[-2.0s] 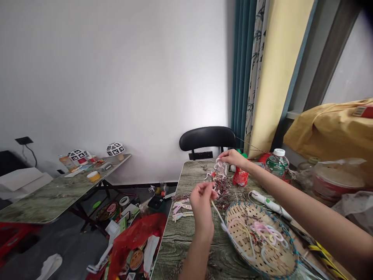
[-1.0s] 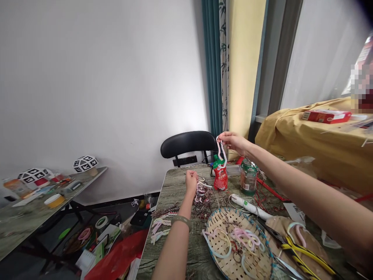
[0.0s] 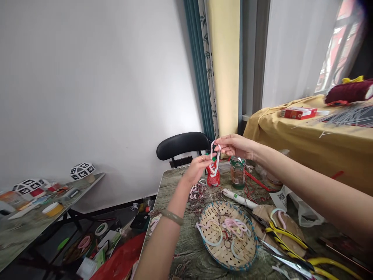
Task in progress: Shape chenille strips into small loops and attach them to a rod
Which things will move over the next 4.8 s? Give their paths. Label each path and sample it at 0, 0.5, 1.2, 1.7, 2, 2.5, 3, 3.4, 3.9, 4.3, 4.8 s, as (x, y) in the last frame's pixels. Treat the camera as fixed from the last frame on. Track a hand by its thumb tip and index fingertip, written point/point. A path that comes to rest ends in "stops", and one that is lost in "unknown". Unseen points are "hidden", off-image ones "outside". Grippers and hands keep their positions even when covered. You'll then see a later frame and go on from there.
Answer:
pink and pale blue chenille strip: (216, 158) (299, 234) outside outside outside outside outside (270, 255) (264, 250) (274, 240) (313, 264)
left hand: (213, 160)/(214, 161) (278, 259)/(270, 262) outside outside outside (259, 249)/(254, 246) (264, 247)/(260, 251) (224, 212)/(227, 219) (189, 199)/(188, 205) (190, 206)/(189, 215) (226, 234)/(222, 245)
right hand: (214, 142)/(213, 145) (307, 203)/(317, 214) outside outside outside outside outside (285, 273)/outside outside outside outside

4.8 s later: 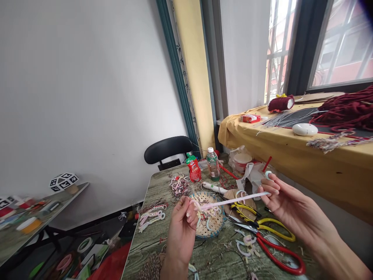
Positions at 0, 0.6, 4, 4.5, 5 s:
pink and pale blue chenille strip: (230, 201) (228, 216) (236, 211) (236, 215) (232, 229)
left hand: (190, 198)/(186, 203) (206, 196)/(206, 198) (240, 207)/(237, 208) (244, 207)/(240, 209) (234, 209)/(232, 210)
right hand: (275, 184)/(273, 174) (243, 197)/(240, 195) unknown

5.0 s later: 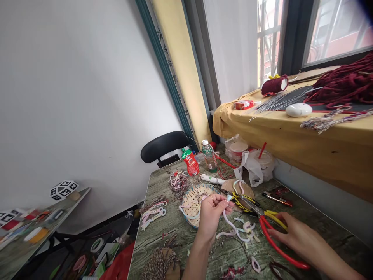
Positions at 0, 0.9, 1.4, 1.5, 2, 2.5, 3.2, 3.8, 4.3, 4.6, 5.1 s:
pink and pale blue chenille strip: (228, 220) (236, 220) (288, 200) (281, 206) (240, 239) (241, 230) (240, 231) (241, 227) (250, 234) (246, 228) (247, 235)
left hand: (230, 200)/(228, 201) (240, 203)/(239, 205) (230, 200)/(231, 201) (228, 200)/(230, 199) (220, 201)/(224, 200) (220, 209)/(225, 197) (221, 200)/(224, 204) (221, 200)/(222, 204) (228, 205)/(229, 200) (227, 205)/(230, 205) (229, 207)/(230, 210)

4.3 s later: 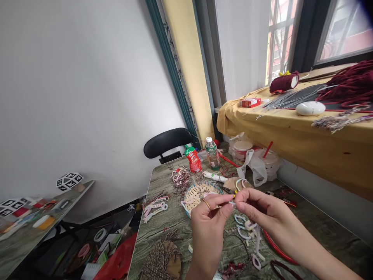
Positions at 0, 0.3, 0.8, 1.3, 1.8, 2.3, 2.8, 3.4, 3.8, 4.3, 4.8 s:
pink and pale blue chenille strip: (255, 232) (252, 226) (253, 233) (250, 227) (257, 208) (256, 217) (257, 211) (256, 229) (263, 227) (260, 214) (256, 212)
left hand: (233, 202)/(235, 197) (232, 202)/(236, 202) (235, 204)/(236, 207) (233, 203)/(233, 208) (234, 207)/(235, 212) (233, 206)/(233, 207) (231, 210)/(236, 203) (226, 209)/(231, 200) (238, 208)/(241, 205) (234, 205)/(238, 208) (223, 202)/(230, 204)
right hand: (236, 202)/(237, 211) (236, 203)/(239, 213) (237, 208)/(242, 218) (237, 207)/(239, 217) (234, 210)/(240, 220) (235, 200)/(239, 210) (235, 207)/(244, 218) (239, 208)/(246, 217) (242, 205)/(243, 213) (244, 200)/(249, 213) (241, 210)/(243, 218)

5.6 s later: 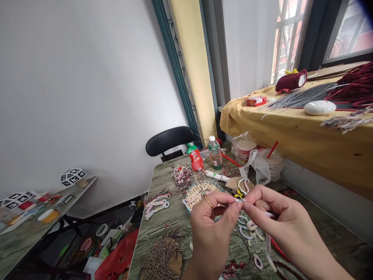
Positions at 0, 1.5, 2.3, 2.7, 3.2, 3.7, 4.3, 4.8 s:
pink and pale blue chenille strip: (267, 222) (239, 224) (263, 237) (242, 206) (245, 223) (247, 223) (241, 227) (242, 220)
left hand: (238, 204)/(240, 204) (236, 209)/(240, 209) (227, 200)/(235, 199) (228, 195)/(236, 199) (226, 197)/(235, 204) (240, 208)/(240, 206) (244, 209)/(230, 199) (237, 203)/(237, 203)
right hand: (239, 202)/(247, 216) (242, 203)/(245, 206) (239, 211)/(241, 218) (246, 200)/(239, 199) (234, 213)/(238, 220) (234, 215)/(244, 222) (232, 203)/(236, 210) (238, 191)/(243, 204)

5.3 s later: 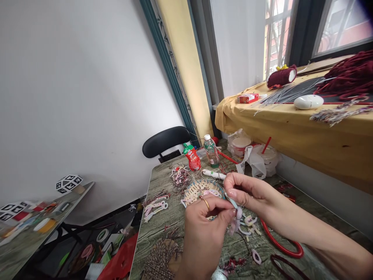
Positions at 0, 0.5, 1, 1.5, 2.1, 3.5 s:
pink and pale blue chenille strip: (237, 215) (234, 212) (237, 217) (243, 223) (245, 215) (225, 198)
left hand: (232, 208)/(236, 212) (227, 198)/(226, 200) (226, 198)/(226, 199) (232, 202)/(228, 200) (231, 201)/(229, 198) (180, 178)/(177, 178)
right hand: (225, 190)/(233, 202) (231, 202)/(231, 203) (233, 202)/(237, 209) (231, 202)/(234, 213) (234, 197)/(240, 210) (246, 215)/(247, 227)

